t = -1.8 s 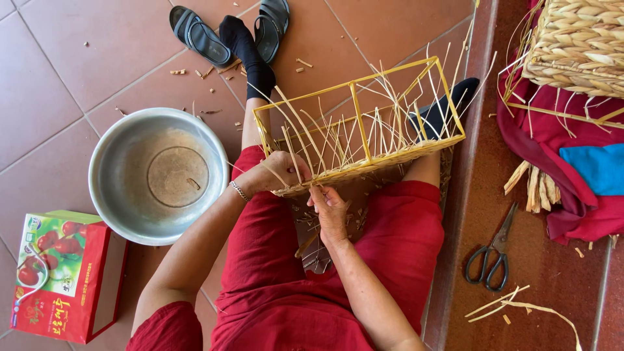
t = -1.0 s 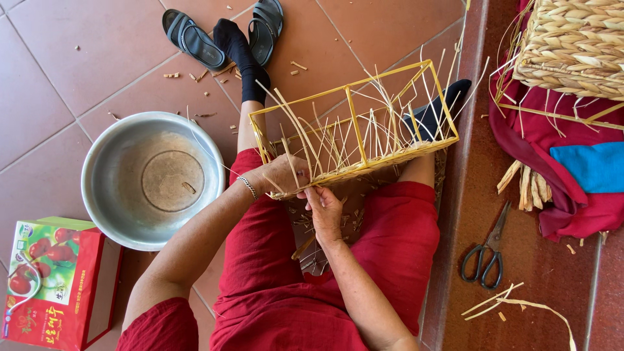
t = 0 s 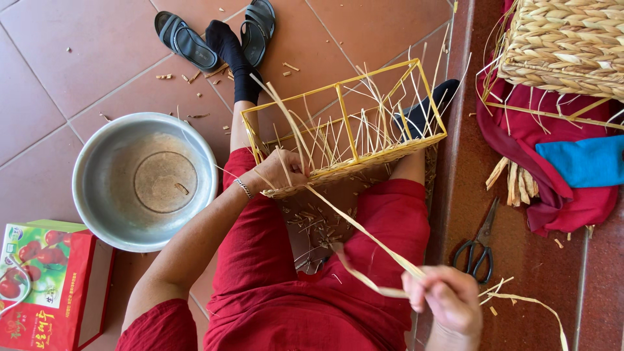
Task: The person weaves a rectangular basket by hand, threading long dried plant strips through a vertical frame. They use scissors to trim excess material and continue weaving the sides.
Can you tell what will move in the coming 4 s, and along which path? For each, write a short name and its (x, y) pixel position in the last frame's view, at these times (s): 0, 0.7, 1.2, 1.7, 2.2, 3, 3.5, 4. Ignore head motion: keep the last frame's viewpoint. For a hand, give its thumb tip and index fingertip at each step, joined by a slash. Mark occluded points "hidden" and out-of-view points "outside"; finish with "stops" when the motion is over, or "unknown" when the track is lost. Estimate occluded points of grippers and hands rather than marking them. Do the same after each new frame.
yellow wire basket frame, partly woven: (345, 133) (343, 127) (342, 122) (341, 114) (339, 114) (342, 118) stops
long dried plant strip: (400, 260) (465, 262) (455, 261) (357, 263) (337, 238) (320, 225) (294, 222) (319, 218)
left hand: (304, 182)/(304, 177) (304, 177)/(303, 171) (304, 172)/(302, 168) (303, 165)/(297, 160) (299, 163)/(293, 140) (300, 169)/(298, 162) (297, 153)/(297, 142) (300, 166)/(305, 160)
right hand: (441, 287)/(421, 282) outside/(621, 337) outside/(616, 348) (353, 202)/(347, 216) (322, 167)/(321, 185) (309, 171)/(312, 171) (303, 167)/(308, 168) (303, 172)/(309, 170)

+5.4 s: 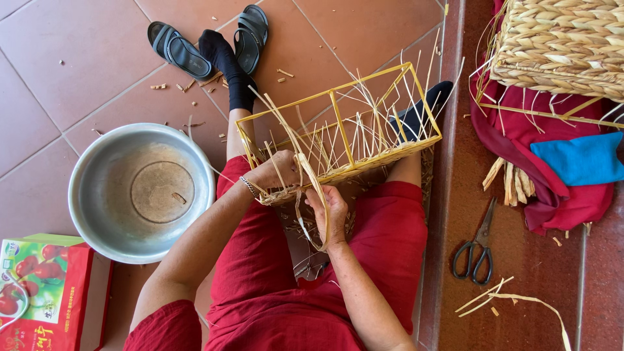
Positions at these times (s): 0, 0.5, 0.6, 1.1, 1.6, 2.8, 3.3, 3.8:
long dried plant strip: (323, 239) (326, 238) (327, 240) (319, 206) (299, 216) (323, 186) (314, 196) (328, 210)
right hand: (309, 191)/(313, 189) (312, 196)/(315, 198) (313, 202)/(318, 204) (334, 237)/(337, 223) (309, 192)/(308, 195) (323, 176)/(327, 185) (311, 203)/(319, 212) (336, 222)/(341, 230)

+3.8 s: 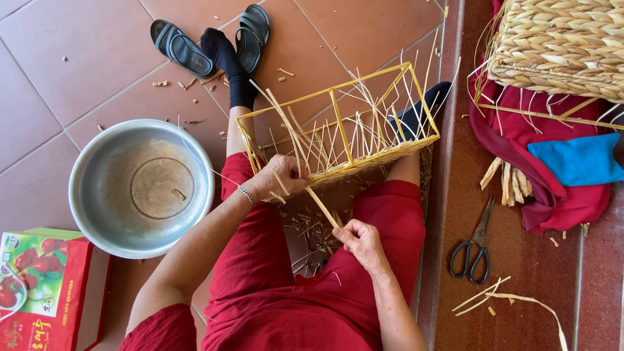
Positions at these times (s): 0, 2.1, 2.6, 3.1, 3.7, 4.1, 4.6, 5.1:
yellow wire basket frame, partly woven: (338, 134) (351, 143) (356, 130) (355, 124) stops
long dried plant strip: (328, 216) hidden (411, 312) (359, 279) (286, 257) (308, 246) (303, 239) (314, 240)
left hand: (304, 184)/(303, 179) (319, 185)/(319, 183) (309, 153)/(321, 154) (312, 175)/(314, 153) (317, 165)/(318, 161) (322, 168)/(324, 161) (323, 169)/(320, 157) (325, 168)/(324, 162)

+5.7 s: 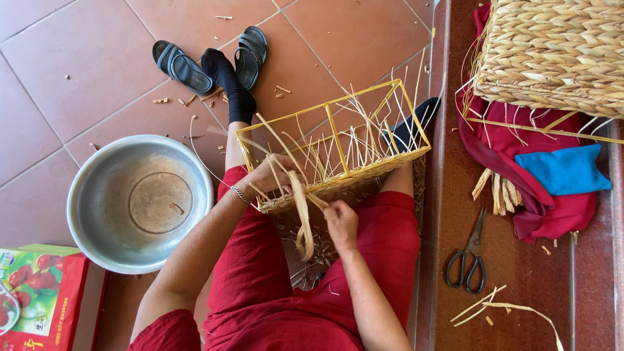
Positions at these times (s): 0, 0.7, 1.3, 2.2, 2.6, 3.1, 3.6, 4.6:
long dried plant strip: (306, 239) (404, 253) (408, 258) (418, 246) (466, 267) (350, 287) (322, 273) (333, 236)
left hand: (302, 181)/(300, 176) (301, 188)/(304, 184) (304, 201)/(306, 189) (301, 190)/(311, 183) (303, 160)/(312, 159) (316, 180)/(313, 164) (319, 186)/(321, 176) (312, 168)/(316, 169)
right hand: (326, 209)/(325, 211) (489, 302)/(494, 314) (357, 224)/(359, 216) (494, 282)/(481, 273) (583, 333)/(556, 315) (363, 246)/(361, 261) (343, 199)/(344, 223) (332, 202)/(330, 199)

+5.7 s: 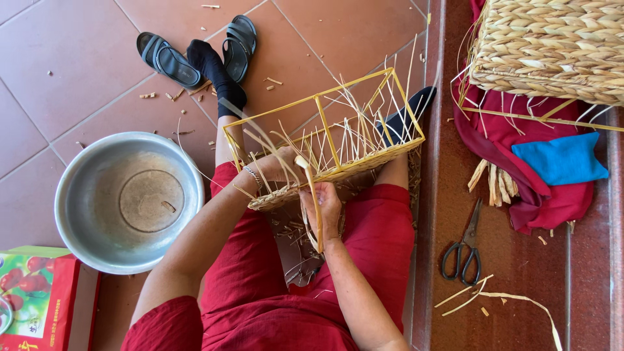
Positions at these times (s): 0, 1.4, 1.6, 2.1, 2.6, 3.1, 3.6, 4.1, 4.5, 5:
long dried plant strip: (319, 234) (397, 247) (397, 248) (392, 245) (399, 249) (420, 247) (465, 273) (387, 289) (338, 246) (318, 247)
left hand: (305, 180)/(305, 171) (286, 197)/(302, 179) (293, 208)/(299, 187) (305, 195)/(307, 183) (304, 192)/(303, 186) (298, 194)/(309, 178) (294, 166)/(303, 161) (302, 164)/(308, 164) (307, 173)/(305, 165) (302, 170)/(303, 166)
right hand: (301, 192)/(312, 188) (466, 299)/(479, 306) (450, 280)/(470, 272) (328, 209)/(332, 209) (349, 213)/(356, 218) (486, 280)/(478, 269) outside/(571, 321) (448, 268)/(436, 244) (334, 211)/(328, 223) (327, 178)/(316, 185)

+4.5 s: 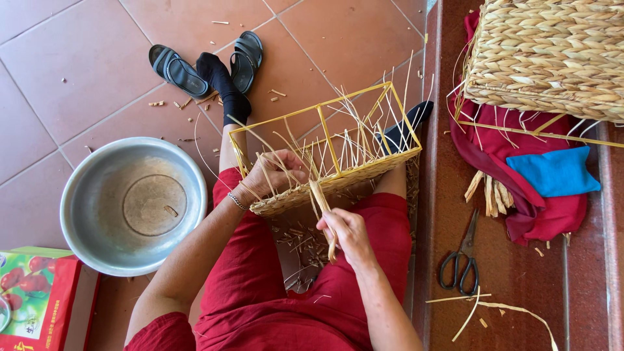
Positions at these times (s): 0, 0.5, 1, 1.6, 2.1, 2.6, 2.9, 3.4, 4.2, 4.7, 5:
long dried plant strip: (331, 249) (312, 250) (276, 253) (280, 244) (294, 249) (283, 248) (359, 221) (397, 257) (404, 255) (390, 250) (419, 257)
left hand: (303, 176)/(301, 168) (298, 173)/(299, 170) (304, 152)/(308, 163) (310, 172)/(311, 170) (310, 171)/(315, 175) (311, 176)/(315, 174) (305, 173)/(311, 171) (305, 186)/(312, 185) (315, 192)/(317, 183) (313, 189)/(316, 183) (305, 177)/(316, 164)
right hand: (328, 214)/(322, 226) (322, 181)/(312, 189) (311, 192)/(312, 192) (311, 185)/(318, 187) (313, 189)/(319, 188) (327, 197)/(328, 200) (393, 246)/(394, 251) (476, 322)/(479, 328) (353, 216)/(363, 219) (393, 254)/(392, 252) (505, 321)/(493, 300)

